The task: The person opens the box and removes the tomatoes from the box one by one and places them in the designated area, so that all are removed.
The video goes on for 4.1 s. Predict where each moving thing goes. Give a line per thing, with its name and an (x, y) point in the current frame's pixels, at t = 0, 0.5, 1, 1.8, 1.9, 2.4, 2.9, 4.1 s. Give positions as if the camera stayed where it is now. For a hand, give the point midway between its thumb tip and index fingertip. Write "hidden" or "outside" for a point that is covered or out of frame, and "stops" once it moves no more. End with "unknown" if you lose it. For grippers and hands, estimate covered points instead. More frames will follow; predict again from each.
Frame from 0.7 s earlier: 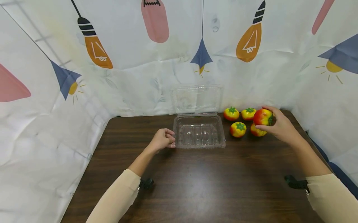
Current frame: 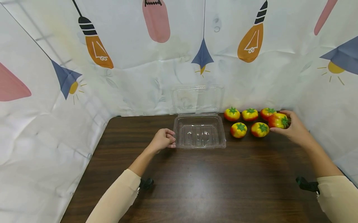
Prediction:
right hand: (273, 119) (278, 122) (279, 125) stops

